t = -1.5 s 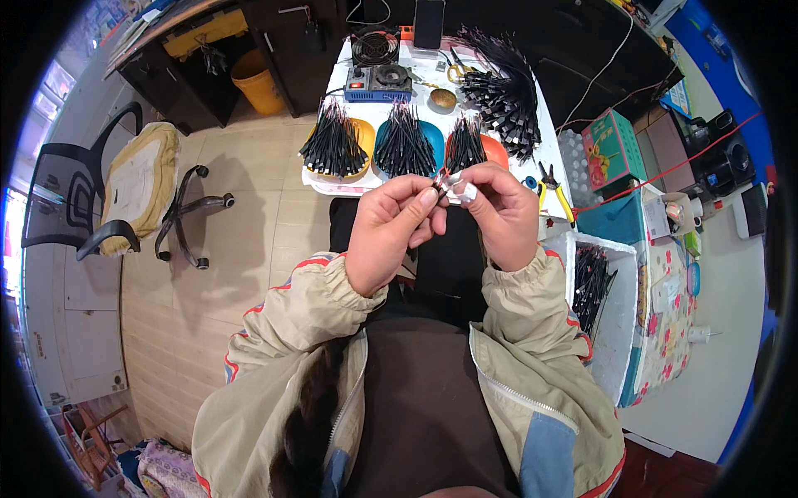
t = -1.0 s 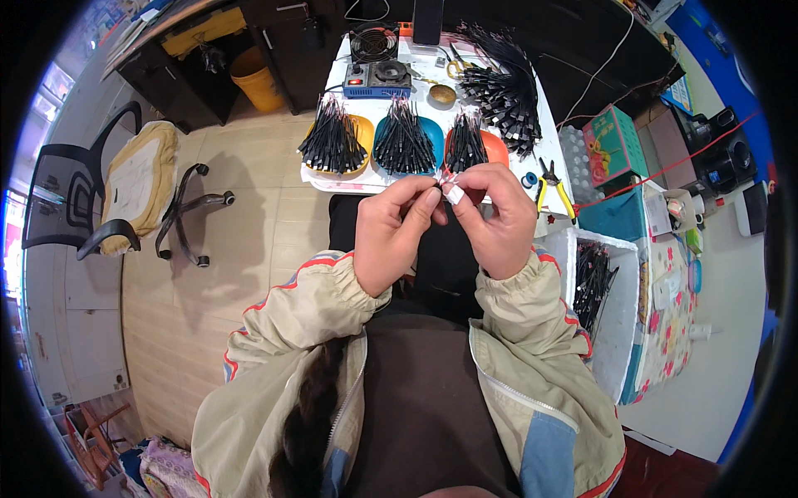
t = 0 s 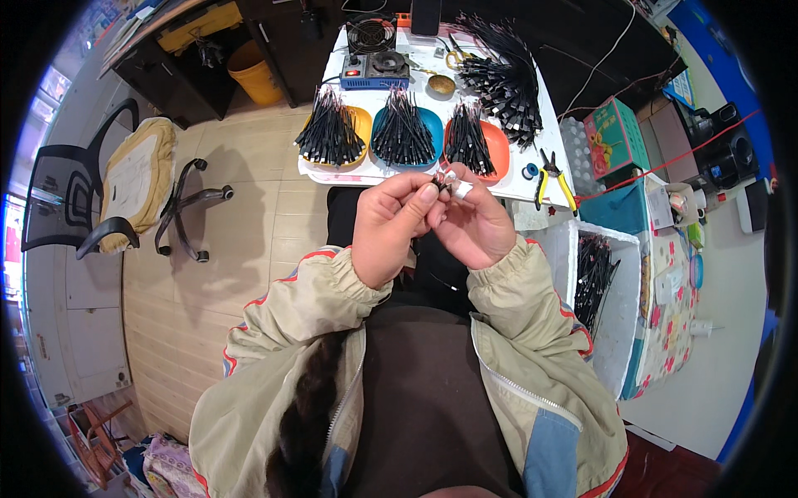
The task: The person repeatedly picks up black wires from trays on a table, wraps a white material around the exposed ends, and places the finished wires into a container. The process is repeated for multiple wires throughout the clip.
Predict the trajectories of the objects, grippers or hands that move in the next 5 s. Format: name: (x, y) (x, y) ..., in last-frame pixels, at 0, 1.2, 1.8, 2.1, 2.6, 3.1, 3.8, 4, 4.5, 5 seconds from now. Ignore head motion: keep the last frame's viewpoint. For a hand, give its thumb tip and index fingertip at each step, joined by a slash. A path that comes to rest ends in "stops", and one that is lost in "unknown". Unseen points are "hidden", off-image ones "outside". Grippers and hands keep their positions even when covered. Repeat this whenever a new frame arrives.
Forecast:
black wire bundle: (441, 186) (461, 216) (447, 205) (447, 214) (444, 227) (446, 220) (445, 224) (445, 227) (446, 229) (438, 239)
left hand: (430, 189)/(445, 190) (449, 218)/(461, 223) (439, 210)/(446, 219) (439, 220)/(443, 229) (435, 226)/(441, 242) (434, 226)/(436, 217) (433, 236)/(435, 228) (435, 237)/(436, 229) (431, 240)/(437, 224) (428, 241)/(438, 241)
right hand: (459, 187)/(449, 176) (469, 191)/(449, 188) (461, 183)/(459, 199) (469, 192)/(468, 195) (466, 231)/(464, 213) (461, 220)/(458, 212) (456, 232)/(454, 221) (455, 231)/(448, 230) (457, 236)/(459, 225) (458, 241)/(452, 226)

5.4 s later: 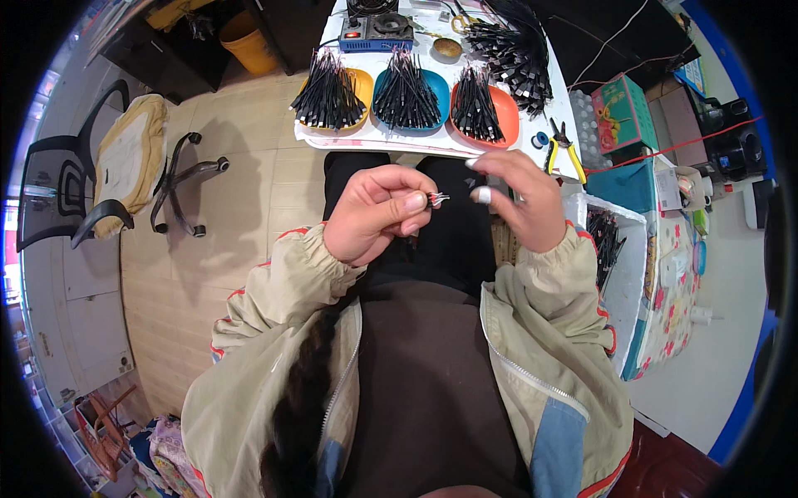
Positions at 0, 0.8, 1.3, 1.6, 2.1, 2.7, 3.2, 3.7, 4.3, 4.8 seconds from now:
black wire bundle: (430, 200) (441, 198) (440, 203) (446, 211) (444, 193) (452, 109) (365, 155) (359, 159) (362, 140) (348, 156)
left hand: (418, 198)/(431, 194) (430, 200)/(439, 199) (431, 202)/(441, 200) (433, 202)/(451, 210) (433, 197)/(443, 193) (451, 107)/(452, 106) (443, 54)/(443, 51) (442, 58)/(440, 57) (390, 20)/(392, 15) (378, 27)/(379, 23)
right hand: (485, 188)/(481, 166) (466, 203)/(465, 188) (464, 206)/(454, 195) (460, 212)/(464, 201) (456, 202)/(461, 185) (477, 145)/(472, 139) (421, 202)/(413, 202) (422, 201)/(413, 201) (415, 200)/(408, 201) (415, 199)/(406, 201)

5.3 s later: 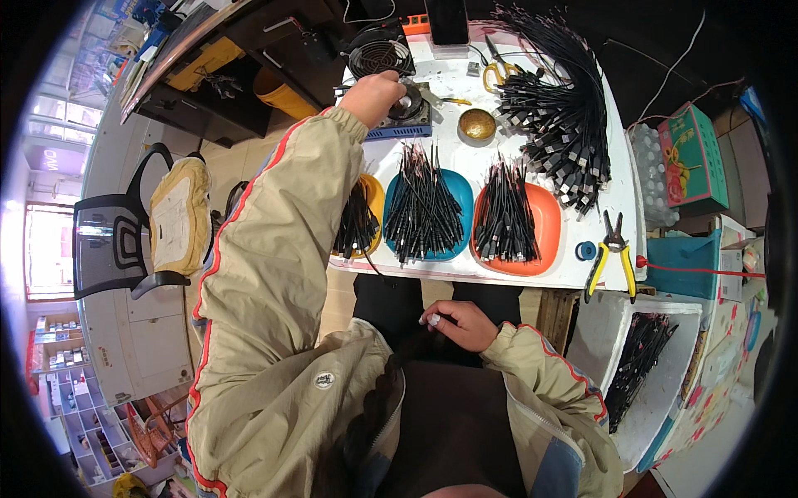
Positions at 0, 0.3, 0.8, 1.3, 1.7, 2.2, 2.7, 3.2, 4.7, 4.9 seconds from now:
black wire bundle: (372, 264) (370, 263) (404, 289) hidden (689, 349) hidden hidden hidden hidden hidden
short black wire: hidden hidden hidden hidden hidden hidden (341, 180) (379, 292) (415, 396) (419, 394)
short black wire: hidden hidden hidden hidden hidden hidden (438, 208) (409, 303) (416, 398) (420, 397)
left hand: (390, 100)/(395, 98) (391, 97)/(393, 94) (382, 220)/(397, 212) (420, 324)/(440, 323) (385, 300)/(397, 304) (334, 197)/(328, 194) (335, 170)/(330, 170) (372, 277)/(389, 270) (404, 397)/(411, 399) (407, 392)/(412, 393)
right hand: (433, 319)/(426, 320) (433, 319)/(426, 319) (428, 321)/(434, 277) (689, 469)/(690, 450) (672, 358)/(675, 359) (622, 291)/(623, 275) (443, 204)/(452, 198) (414, 309)/(420, 304) (423, 394)/(428, 375) (429, 393)/(429, 377)

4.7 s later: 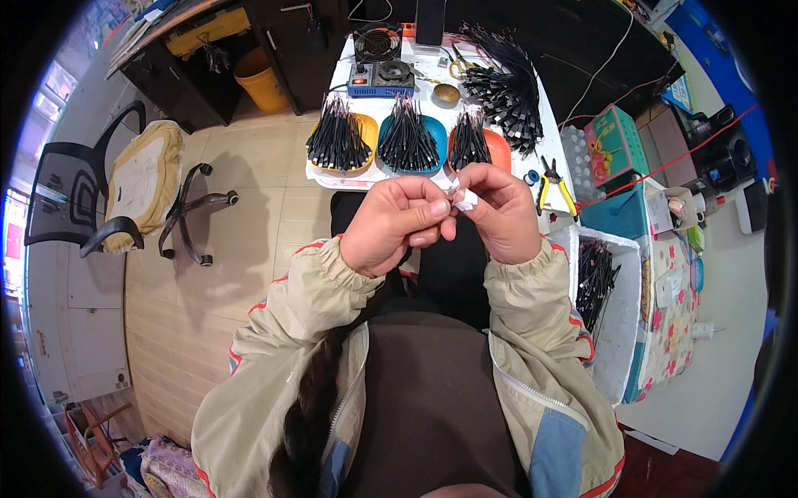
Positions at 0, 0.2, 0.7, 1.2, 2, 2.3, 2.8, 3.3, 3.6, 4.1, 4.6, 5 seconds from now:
short black wire: (449, 203) (451, 203) (450, 203) (441, 183) (439, 148) (447, 187) (466, 213) (466, 221) (463, 221) (433, 194) (424, 184) (420, 167)
short black wire: (450, 205) (452, 205) (450, 204) (441, 183) hidden hidden hidden hidden hidden hidden hidden hidden
short black wire: hidden hidden hidden (483, 153) (449, 151) (453, 196) hidden hidden hidden hidden hidden hidden
long black USB cable: hidden hidden hidden hidden hidden hidden hidden hidden hidden hidden (542, 94) (435, 252)
left hand: (442, 202)/(447, 204) (442, 201)/(446, 203) (443, 207)/(447, 203) (436, 183)/(442, 187) (441, 131)/(448, 130) (443, 189)/(449, 184) (463, 217)/(468, 214) (459, 223)/(468, 221) (455, 222)/(464, 223) (430, 195)/(437, 204) (420, 185)/(429, 194) (415, 125)/(426, 131)
right hand: (457, 196)/(457, 185) (462, 193)/(458, 184) (462, 190)/(444, 179) (486, 152)/(489, 152) (449, 180)/(456, 177) (460, 216)/(468, 211) (477, 215)/(478, 205) (484, 216)/(479, 207) (474, 214)/(466, 207) (524, 109)/(524, 109) (541, 82)/(544, 85) (463, 248)/(468, 237)

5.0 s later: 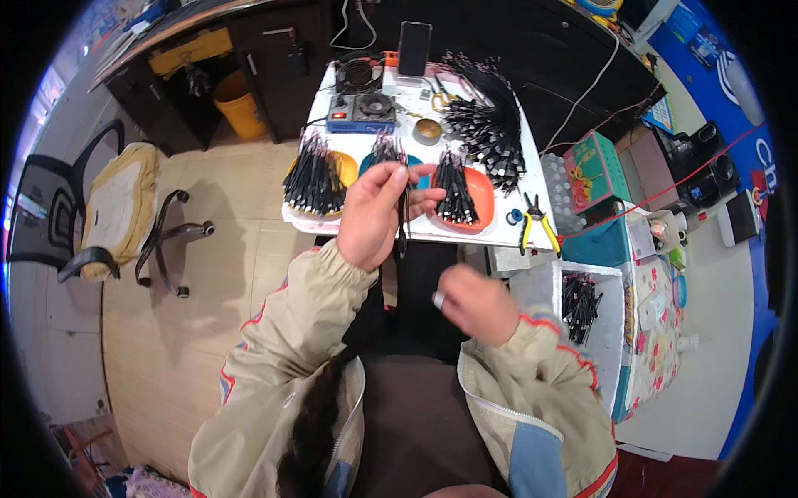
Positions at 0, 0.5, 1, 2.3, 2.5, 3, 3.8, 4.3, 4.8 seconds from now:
short black wire: (403, 218) (404, 292) (410, 290) (430, 261) (430, 264) (435, 275) (430, 269) (433, 283) (433, 291)
long black USB cable: (418, 303) (436, 241) (439, 260) (433, 267) hidden hidden hidden hidden hidden
left hand: (399, 173)/(410, 179) (408, 263)/(421, 271) (418, 259)/(432, 259) (425, 267)/(436, 268) (421, 267)/(433, 274) (425, 280)/(435, 285) (424, 274)/(432, 279) (426, 287)/(430, 293) (424, 294)/(429, 302)
right hand: (447, 297)/(452, 287) (482, 242)/(473, 231) (464, 254)/(464, 244) (442, 260)/(442, 247) (447, 264)/(438, 256) (445, 272)/(431, 251) (442, 251)/(435, 249) (455, 255)/(451, 265) (451, 294)/(448, 280)

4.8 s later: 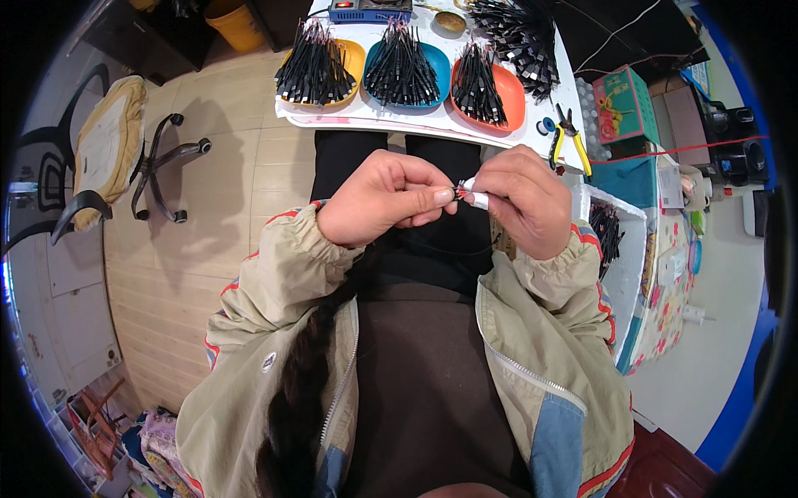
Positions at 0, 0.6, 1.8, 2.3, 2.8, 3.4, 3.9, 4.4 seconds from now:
short black wire: (456, 193) (453, 190) (444, 210) (407, 203) (424, 205) (435, 219) (430, 213) (443, 219)
left hand: (446, 195)/(451, 206) (443, 200)/(444, 186) (431, 210)/(441, 212) (399, 201)/(413, 194) (410, 202)/(426, 198) (426, 216)/(435, 212) (419, 214)/(426, 207) (429, 218)/(435, 210)
right hand: (478, 199)/(477, 180) (480, 195)/(484, 177) (470, 218)/(471, 190) (487, 193)/(490, 179) (445, 208)/(451, 191) (451, 220)/(458, 210) (457, 217)/(450, 198) (460, 215)/(452, 217)

